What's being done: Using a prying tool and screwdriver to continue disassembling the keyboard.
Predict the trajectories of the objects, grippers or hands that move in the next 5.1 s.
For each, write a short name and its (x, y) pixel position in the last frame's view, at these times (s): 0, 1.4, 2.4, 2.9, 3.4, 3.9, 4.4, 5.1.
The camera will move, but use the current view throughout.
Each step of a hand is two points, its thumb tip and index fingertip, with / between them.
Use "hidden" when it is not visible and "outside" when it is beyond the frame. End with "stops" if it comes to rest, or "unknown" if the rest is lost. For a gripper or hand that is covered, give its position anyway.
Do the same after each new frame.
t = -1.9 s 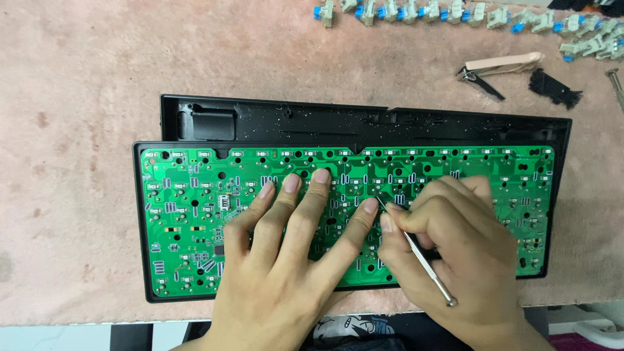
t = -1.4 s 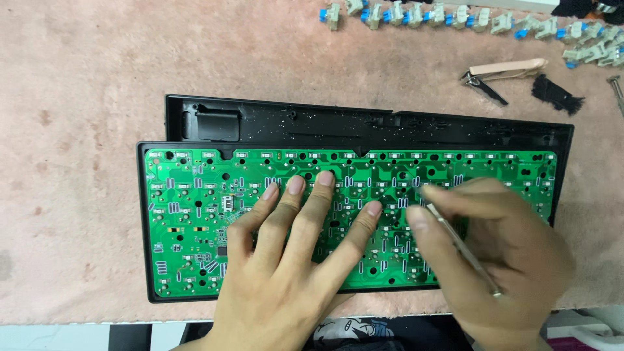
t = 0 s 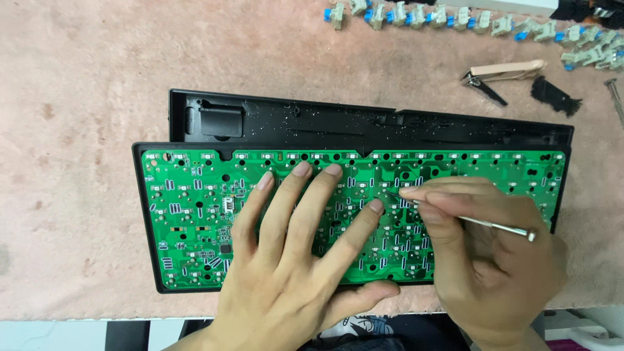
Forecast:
green keyboard circuit board in black frame: (351, 217) (382, 263) (380, 274) (379, 271) (380, 273) (378, 271) (378, 286) (389, 301)
thin silver precision screwdriver: (473, 219) (474, 264) (475, 319) (476, 328) (483, 333) (479, 325) (478, 324) (481, 339)
left hand: (402, 300)/(379, 209) (419, 334)/(374, 159) outside/(389, 204) outside/(402, 200) outside/(404, 207) outside/(403, 210) outside/(400, 244) outside/(419, 247)
right hand: (431, 203)/(434, 206) (438, 243)/(444, 248) (445, 301)/(423, 267) (436, 293)/(421, 276) (440, 299)/(433, 280) (439, 285)/(432, 275) (456, 286)/(427, 263) (456, 285)/(428, 283)

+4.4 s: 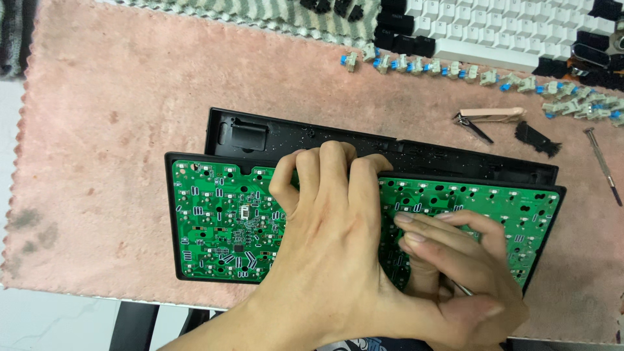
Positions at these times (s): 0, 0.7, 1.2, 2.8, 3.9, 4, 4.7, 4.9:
green keyboard circuit board in black frame: (361, 230) (369, 241) (371, 248) (70, 179) (206, 218) (283, 222) (391, 218) (391, 216)
thin silver precision screwdriver: (452, 280) (456, 292) (482, 294) hidden (577, 80) (577, 83) (563, 94) (563, 93)
grey key switch with blue stem: hidden hidden hidden (333, 188) (564, 98) (563, 101) hidden hidden
left hand: (471, 314)/(379, 200) (495, 340)/(393, 199) outside/(393, 197) (183, 260)/(34, 67) (221, 271)/(210, 133) (294, 312)/(283, 142) (403, 306)/(417, 160) (405, 304)/(416, 160)
right hand: (438, 262)/(412, 244) (435, 254)/(412, 256) (455, 298)/(444, 261) (543, 208)/(550, 198) (561, 119)/(563, 93) (571, 121)/(567, 92) (540, 117)/(560, 92) (550, 117)/(565, 91)

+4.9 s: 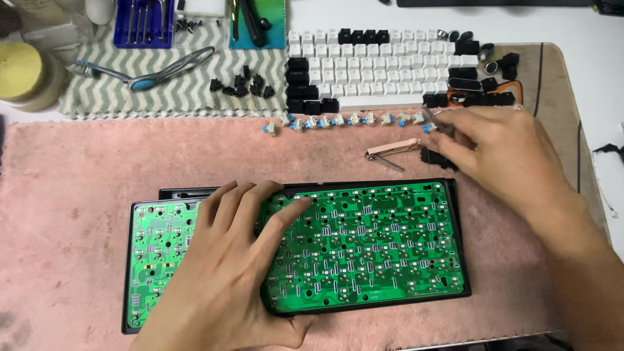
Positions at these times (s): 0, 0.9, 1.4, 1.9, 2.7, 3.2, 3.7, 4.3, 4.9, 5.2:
green keyboard circuit board in black frame: (300, 254) (285, 249) (282, 240) (281, 235) (276, 233) (279, 233) (282, 235) (290, 240) (283, 240) (275, 249)
thin silver precision screwdriver: (435, 123) (447, 186) (440, 211) (425, 221) (391, 240) (348, 246) (349, 253) (352, 260) (342, 255) (339, 256)
left hand: (329, 330)/(309, 205) (314, 325)/(300, 210) (310, 309)/(291, 218) (290, 294)/(297, 219) (284, 285)/(298, 223) (292, 287)/(295, 228) (294, 294)/(303, 227) (310, 312)/(302, 224) (305, 308)/(300, 222) (304, 315)/(302, 229)
right hand: (432, 142)/(436, 120) (448, 181)/(438, 195) (421, 214)/(411, 200) (416, 224)/(398, 210) (372, 248)/(368, 221) (332, 240)/(329, 230) (333, 244)/(330, 231) (342, 265)/(327, 233) (328, 242)/(320, 229) (323, 245)/(319, 232)

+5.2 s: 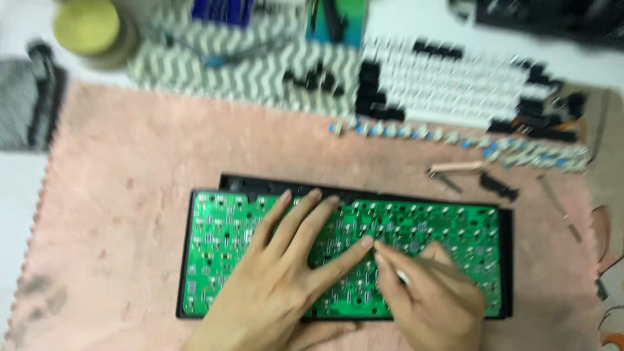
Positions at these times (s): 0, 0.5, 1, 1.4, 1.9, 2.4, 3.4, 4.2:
green keyboard circuit board in black frame: (341, 257) (345, 239) (360, 247) (361, 253) (365, 246) (357, 238) (348, 241) (344, 239)
thin silver precision screwdriver: (398, 272) (378, 248) (388, 260) (396, 268) (407, 263) (401, 263) stops
left hand: (364, 329)/(376, 243) (359, 237)/(330, 204) (373, 245)/(386, 238) (370, 272)/(388, 241) (381, 313)/(387, 232) (372, 300)/(380, 228) (369, 312)/(376, 232) (362, 305)/(373, 230)
right hand: (381, 258)/(378, 244) (361, 250)/(364, 232) (377, 240)/(373, 238) (387, 249)/(383, 246) (397, 252)/(389, 239) (386, 249)/(385, 239) (385, 260)/(383, 242) (383, 262)/(380, 243)

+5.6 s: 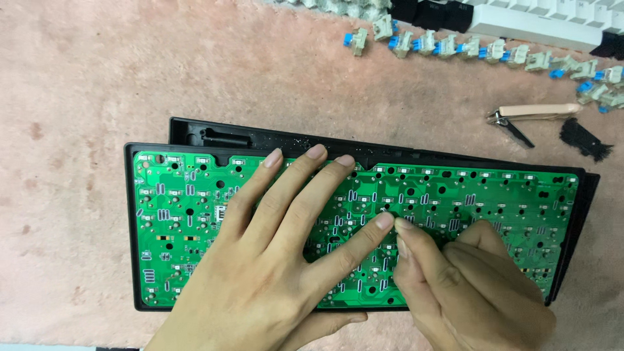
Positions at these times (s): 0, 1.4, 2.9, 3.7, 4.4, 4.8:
thin silver precision screwdriver: (418, 263) (422, 264) (426, 271) (421, 266) (424, 268) (437, 264)
left hand: (375, 335)/(394, 220) (381, 329)/(392, 224) (380, 342)/(401, 230) (384, 335)/(398, 222) (380, 336)/(401, 225) (381, 332)/(410, 238)
right hand: (399, 243)/(401, 227) (403, 241)/(404, 227) (403, 269)/(406, 232) (399, 245)/(406, 232) (406, 251)/(407, 234) (412, 256)/(416, 236)

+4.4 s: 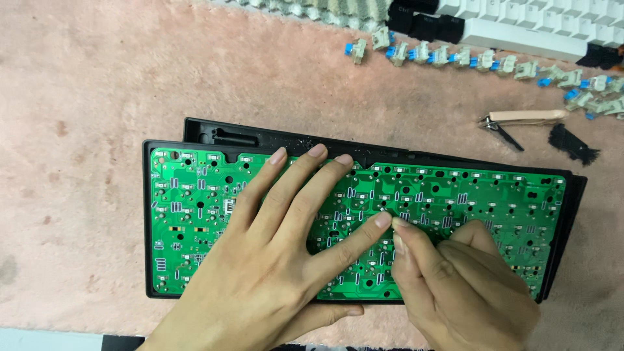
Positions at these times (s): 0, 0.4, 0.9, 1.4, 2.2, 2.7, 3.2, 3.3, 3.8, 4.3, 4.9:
thin silver precision screwdriver: (416, 259) (430, 258) (423, 259) (421, 260) stops
left hand: (374, 320)/(394, 217) (375, 317)/(402, 228) (376, 319)/(399, 221) (375, 316)/(397, 219) (373, 315)/(398, 219) (371, 319)/(398, 217) (371, 320)/(397, 220) stops
right hand: (400, 244)/(401, 228) (407, 251)/(411, 232) (406, 250)/(409, 223) (404, 257)/(403, 222) (403, 260)/(402, 227) (405, 245)/(405, 230) (407, 249)/(408, 232) (404, 255)/(404, 229) (405, 249)/(407, 234) (401, 258)/(398, 243) (402, 264)/(404, 225)

